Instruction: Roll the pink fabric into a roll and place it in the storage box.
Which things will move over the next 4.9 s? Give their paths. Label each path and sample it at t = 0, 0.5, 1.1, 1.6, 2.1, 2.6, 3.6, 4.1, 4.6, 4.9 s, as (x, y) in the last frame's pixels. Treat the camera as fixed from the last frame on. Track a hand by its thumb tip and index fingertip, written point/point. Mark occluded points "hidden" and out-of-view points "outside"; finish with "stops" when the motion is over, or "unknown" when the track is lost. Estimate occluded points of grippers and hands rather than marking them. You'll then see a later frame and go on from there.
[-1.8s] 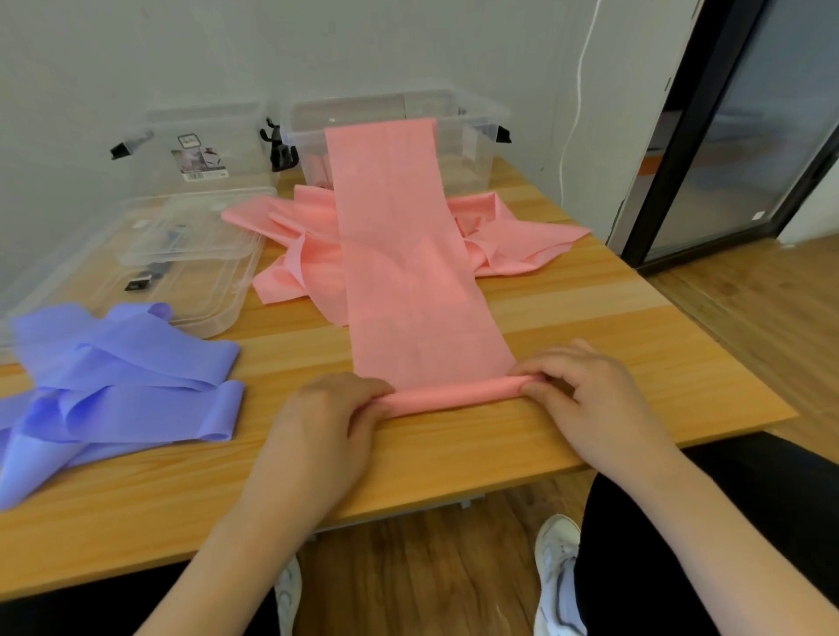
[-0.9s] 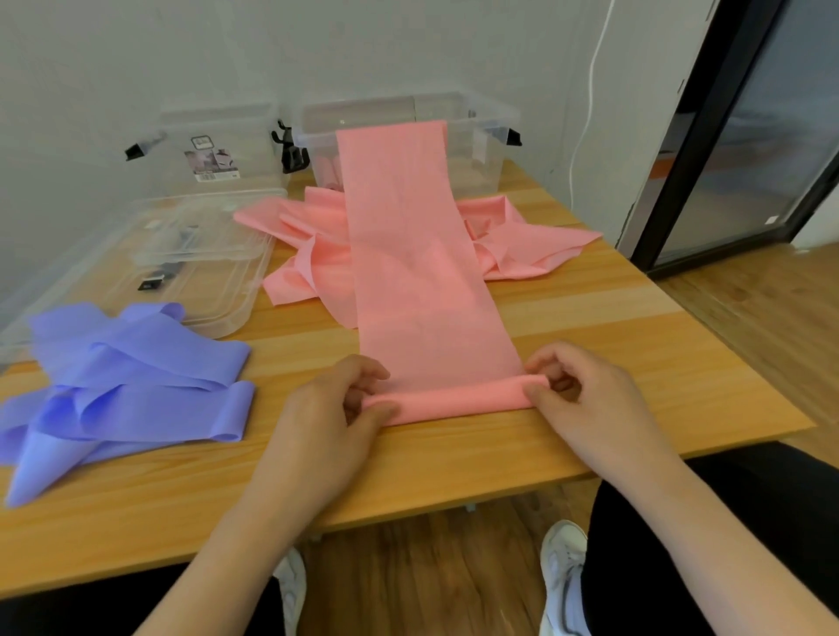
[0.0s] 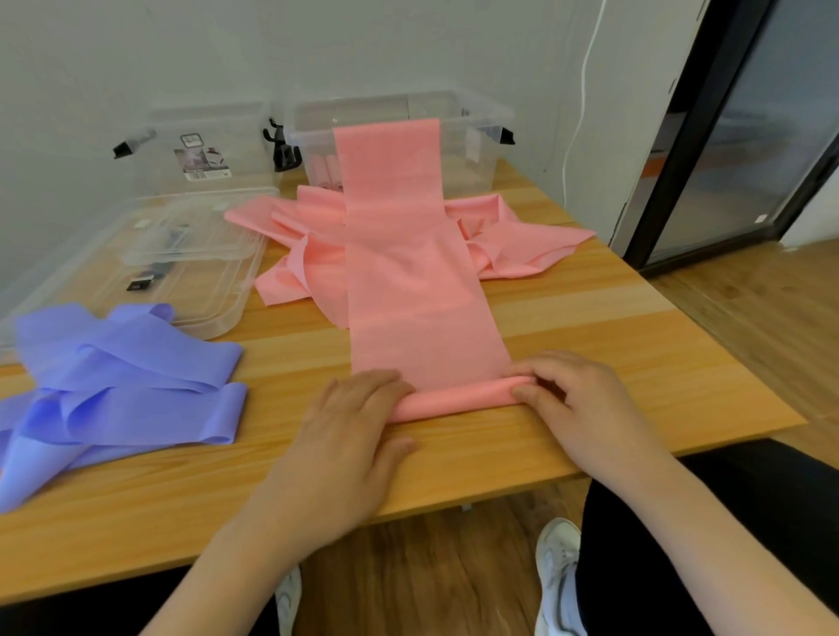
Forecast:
left hand: (417, 433)/(417, 383) (385, 402)/(402, 376) (408, 420)/(407, 405) (405, 440)/(412, 417) (393, 409)/(401, 398) (427, 431)/(437, 374) (406, 429)/(403, 414) (400, 413)/(399, 405) (389, 409)/(387, 396) (403, 413)/(401, 396)
right hand: (508, 383)/(487, 375) (508, 388)/(499, 389) (505, 391)/(497, 384) (500, 400)/(489, 394) (509, 390)/(506, 398) (495, 386)/(476, 354) (506, 402)/(511, 400) (499, 422)/(488, 389) (504, 409)/(494, 391) (503, 397)/(489, 387)

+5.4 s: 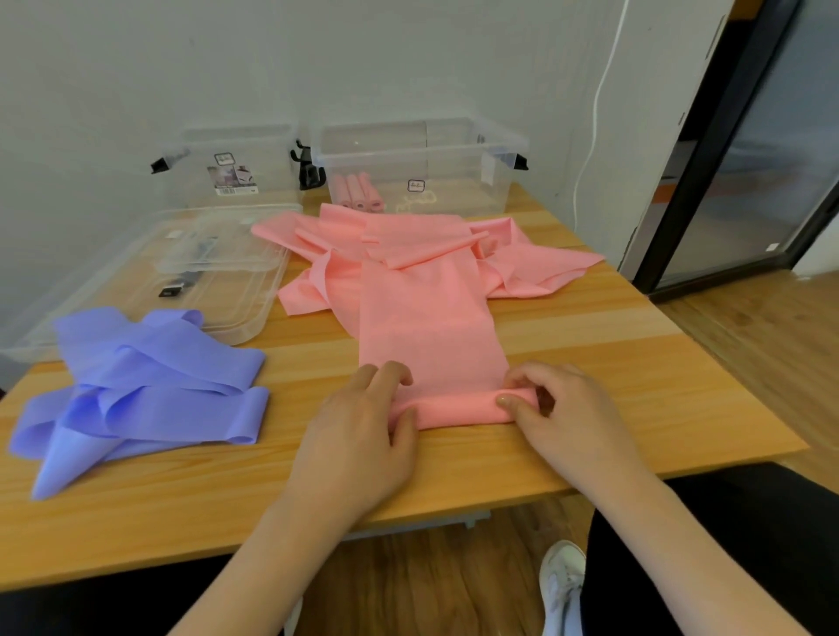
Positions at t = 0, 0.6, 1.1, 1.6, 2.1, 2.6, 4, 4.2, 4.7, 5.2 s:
left hand: (415, 405)/(416, 381) (398, 394)/(407, 378) (402, 404)/(410, 398) (407, 409)/(409, 406) (401, 417)/(416, 385) (412, 417)/(414, 404) (397, 434)/(411, 413) (388, 412)/(399, 400) (398, 407)/(404, 404) (396, 407)/(405, 398)
right hand: (494, 394)/(493, 390) (499, 388)/(482, 383) (498, 387)/(485, 391) (500, 389)/(484, 387) (494, 392)/(482, 354) (491, 418)/(489, 408) (506, 418)/(498, 406) (503, 392)/(501, 393) (507, 397)/(496, 393) (500, 407)/(495, 396)

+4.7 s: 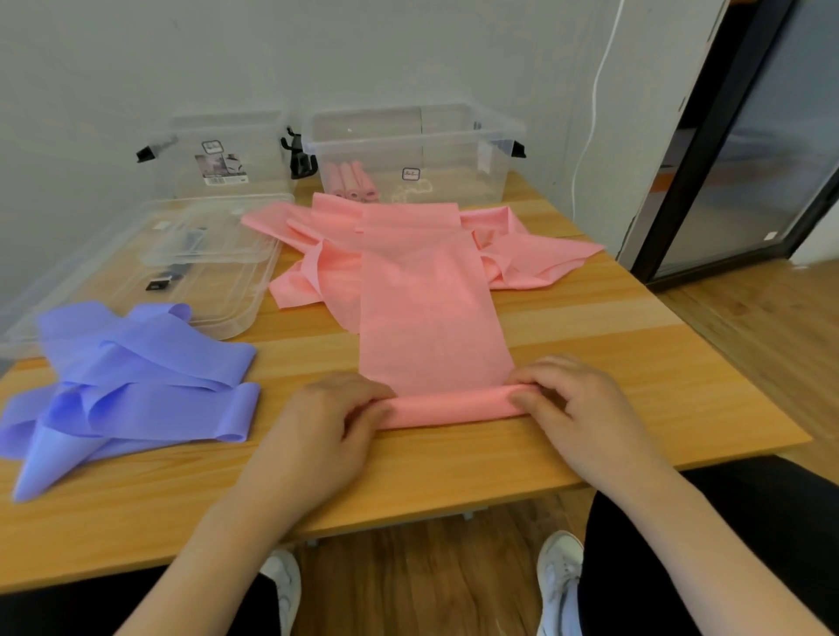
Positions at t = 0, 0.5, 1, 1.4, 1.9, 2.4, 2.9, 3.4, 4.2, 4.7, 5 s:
left hand: (392, 403)/(398, 399) (390, 403)/(400, 393) (375, 389)/(391, 369) (398, 409)/(392, 401) (422, 407)/(413, 352) (395, 413)/(404, 385) (398, 418)/(398, 403) (396, 401)/(396, 391) (380, 393)/(379, 380) (381, 391)/(385, 395) (398, 391)/(389, 380)
right hand: (505, 391)/(493, 388) (497, 402)/(492, 391) (485, 403)/(474, 384) (486, 401)/(483, 390) (491, 371)/(477, 344) (486, 400)/(479, 372) (491, 379)/(502, 375) (483, 383)/(482, 376) (492, 366)/(494, 372) (479, 389)/(471, 378) (471, 391)/(479, 355)

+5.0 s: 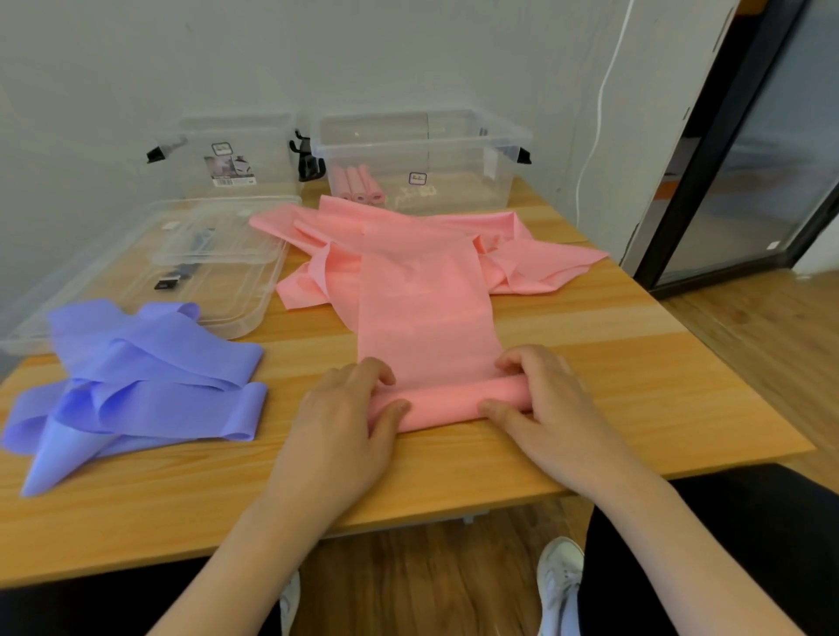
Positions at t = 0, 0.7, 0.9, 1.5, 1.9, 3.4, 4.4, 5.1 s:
left hand: (405, 393)/(395, 382) (377, 387)/(384, 375) (397, 412)/(395, 401) (394, 401)/(390, 386) (403, 409)/(413, 354) (397, 398)/(397, 386) (401, 402)/(387, 388) (405, 414)/(397, 381)
right hand: (477, 395)/(484, 359) (493, 377)/(490, 375) (493, 383)/(506, 376) (475, 387)/(475, 364) (479, 381)/(465, 344) (480, 400)/(467, 382) (483, 396)/(478, 392) (473, 420)/(475, 392)

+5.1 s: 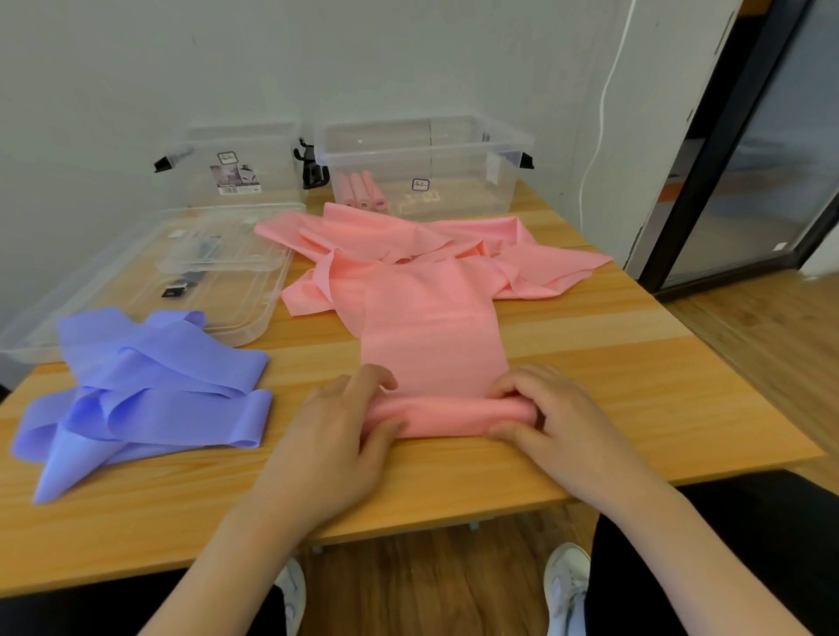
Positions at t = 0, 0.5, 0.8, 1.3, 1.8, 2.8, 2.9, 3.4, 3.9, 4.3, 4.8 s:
pink fabric strip: (444, 405) (446, 396) (445, 396) (446, 397) (449, 401) (455, 373) (450, 372) (446, 352) (423, 311) (428, 271) (423, 132)
left hand: (410, 420)/(401, 387) (418, 426)/(404, 389) (414, 421)/(409, 382) (415, 412)/(409, 376) (419, 431)/(401, 403) (415, 363)/(413, 356) (411, 366)/(401, 365) (438, 350)/(423, 305) (420, 307)/(441, 304) (427, 247)/(442, 243) (428, 115)/(445, 116)
right hand: (478, 426)/(479, 398) (485, 400)/(481, 387) (488, 401)/(480, 388) (490, 394)/(478, 381) (483, 407)/(481, 369) (478, 354)/(468, 342) (476, 352)/(469, 340) (462, 351)/(454, 323) (456, 336)/(449, 319) (444, 304)/(452, 277) (428, 146)/(428, 149)

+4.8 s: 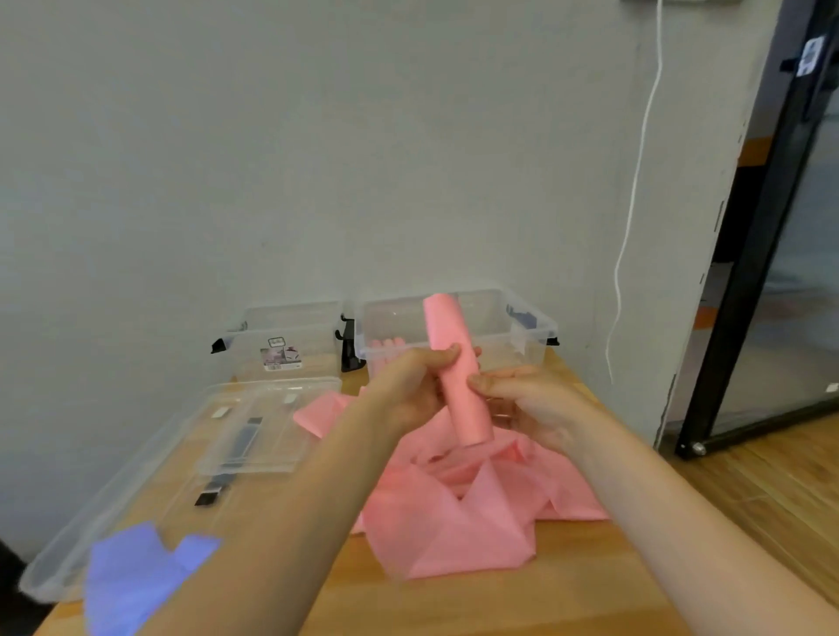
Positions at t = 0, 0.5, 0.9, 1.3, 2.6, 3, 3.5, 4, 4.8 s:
pink fabric strip: (458, 370) (431, 294) (417, 330) (418, 349) (416, 357) stops
pink fabric strip: (469, 498) (469, 498) (469, 498) (469, 498) (469, 498) (469, 498) (469, 498) (483, 505) (470, 424)
left hand: (462, 354)/(477, 355) (403, 296)/(390, 288) (394, 329)/(368, 306) (395, 317)/(367, 307) (395, 322)/(371, 312) (436, 380)/(420, 359) (474, 434)/(447, 403) (464, 566)/(470, 548) (435, 380)/(452, 350)
right hand: (462, 386)/(462, 387) (431, 306)/(436, 302) (416, 340)/(424, 337) (415, 355)/(425, 361) (425, 341)/(423, 322) (471, 340)/(467, 316) (483, 433)/(480, 407) (531, 554)/(511, 476) (550, 376)/(517, 387)

